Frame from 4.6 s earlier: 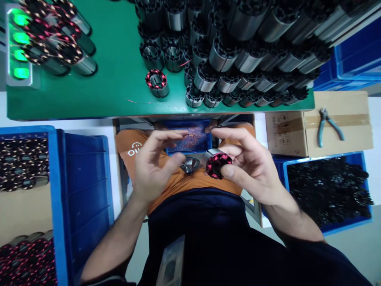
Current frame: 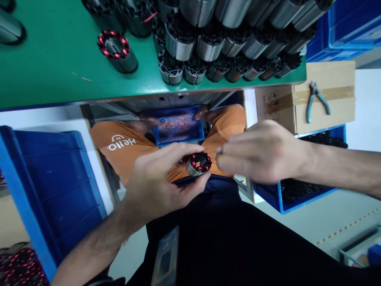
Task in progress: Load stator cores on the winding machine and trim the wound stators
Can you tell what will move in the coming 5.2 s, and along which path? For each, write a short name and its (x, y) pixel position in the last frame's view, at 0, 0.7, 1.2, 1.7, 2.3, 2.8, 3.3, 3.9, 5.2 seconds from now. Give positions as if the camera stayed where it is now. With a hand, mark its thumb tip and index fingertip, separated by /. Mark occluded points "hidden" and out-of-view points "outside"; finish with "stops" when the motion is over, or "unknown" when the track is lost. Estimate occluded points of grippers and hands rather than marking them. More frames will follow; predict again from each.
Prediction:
red-wire wound stator: (199, 164) (191, 167) (101, 155) (65, 56) stops
left hand: (257, 165)/(261, 151) (252, 163)/(256, 152) (209, 141)/(207, 140) (112, 41)/(45, 18) unknown
right hand: (267, 166)/(292, 164) (277, 166)/(300, 155) (284, 156)/(302, 152) (269, 179)/(281, 171) unknown

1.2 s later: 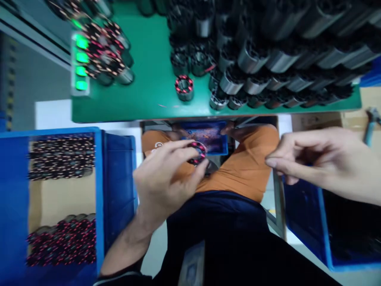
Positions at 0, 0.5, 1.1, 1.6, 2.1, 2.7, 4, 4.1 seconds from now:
red-wire wound stator: (197, 153) (185, 90) stops
copper-wire wound stator: (119, 70) (28, 62) hidden hidden hidden hidden (237, 156) (235, 158)
left hand: (253, 151)/(253, 151) (200, 77)/(174, 67) (287, 169)/(264, 115) (309, 172)/(288, 149) (268, 166)/(269, 171) (263, 143)/(262, 146) (286, 171)/(279, 119) (286, 172)/(290, 128)
right hand: (321, 176)/(339, 175) (300, 196)/(312, 191) (279, 167)/(268, 114) (300, 149)/(282, 136) (315, 138)/(309, 118) (289, 158)/(287, 119) (278, 178)/(280, 138) (281, 169)/(285, 156)

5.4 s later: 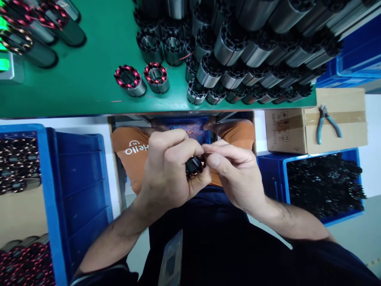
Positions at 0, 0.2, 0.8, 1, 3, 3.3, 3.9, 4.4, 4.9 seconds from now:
copper-wire wound stator: (195, 165) (199, 168) (225, 170) (219, 168) (216, 166) (220, 165) (198, 167) outside outside
left hand: (272, 157)/(258, 148) (264, 157)/(261, 151) (281, 175)/(272, 157) (280, 178)/(283, 172) (265, 168)/(273, 160) (264, 174)/(278, 166) (258, 163)/(258, 154) (157, 82)/(149, 78) (107, 63)/(74, 55)
right hand: (256, 158)/(261, 146) (258, 159)/(262, 154) (281, 170)/(290, 171) (288, 191)/(292, 182) (295, 174)/(309, 165) (277, 178)/(292, 180) (294, 177)/(303, 168) (272, 180)/(275, 178) (268, 175)/(270, 173)

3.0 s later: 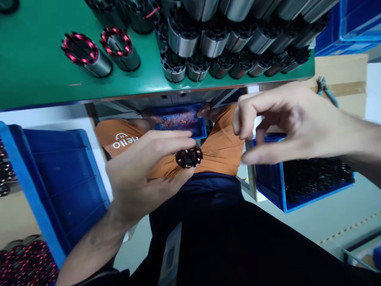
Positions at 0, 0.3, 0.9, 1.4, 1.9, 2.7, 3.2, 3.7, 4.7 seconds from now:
copper-wire wound stator: (189, 156) (195, 155) (173, 159) hidden (46, 53) stops
copper-wire wound stator: hidden hidden hidden hidden hidden (207, 139) (200, 156) (203, 159) hidden
left hand: (251, 154)/(257, 145) (252, 161)/(263, 150) (244, 150)/(240, 140) (110, 64)/(100, 59) (27, 38)/outside (229, 143)/(232, 145) (238, 132)/(237, 136) (232, 136)/(222, 133) unknown
right hand: (279, 157)/(297, 147) (261, 164)/(280, 164) (283, 161)/(294, 151) (264, 167)/(269, 164) (257, 162)/(262, 160) (265, 147)/(258, 96) (258, 168)/(251, 111) (256, 180)/(246, 108) (250, 157)/(256, 143)

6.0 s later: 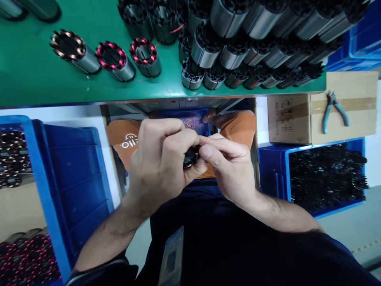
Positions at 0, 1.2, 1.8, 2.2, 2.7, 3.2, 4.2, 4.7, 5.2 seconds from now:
copper-wire wound stator: hidden (197, 167) (223, 165) (248, 161) (228, 161) hidden (42, 5) stops
left hand: (271, 151)/(257, 134) (269, 168)/(272, 161) (268, 172)/(272, 155) (268, 163)/(281, 170) (263, 158)/(272, 160) (245, 151)/(249, 146) (117, 11)/outside (267, 127)/(233, 85) (245, 157)/(253, 150)
right hand: (247, 148)/(251, 136) (269, 177)/(289, 153) (277, 183)/(309, 176) (292, 182)/(291, 177) unknown

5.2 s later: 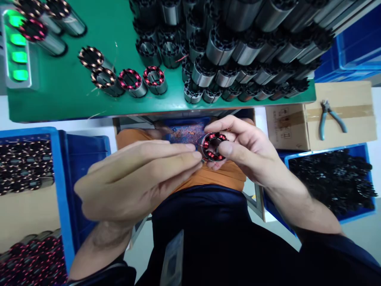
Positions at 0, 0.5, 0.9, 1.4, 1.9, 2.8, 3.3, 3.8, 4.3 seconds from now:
red-wire wound stator: hidden (222, 140) (243, 131) (233, 134) (247, 155) (240, 146) (221, 140) hidden (212, 138)
left hand: (246, 162)/(253, 155) (257, 151)/(261, 144) (256, 159)/(257, 162) (262, 145)/(259, 148) (272, 170)/(274, 168) (276, 167)/(273, 131) (268, 149)/(261, 135) (270, 148)/(263, 135) (272, 150)/(262, 139)
right hand: (267, 146)/(262, 130) (275, 141)/(267, 126) (291, 134)/(281, 117) (272, 163)/(276, 122) (281, 177)/(260, 139) (261, 165)/(265, 142) (268, 165)/(275, 148) (262, 149)/(271, 148) (257, 149)/(259, 140)

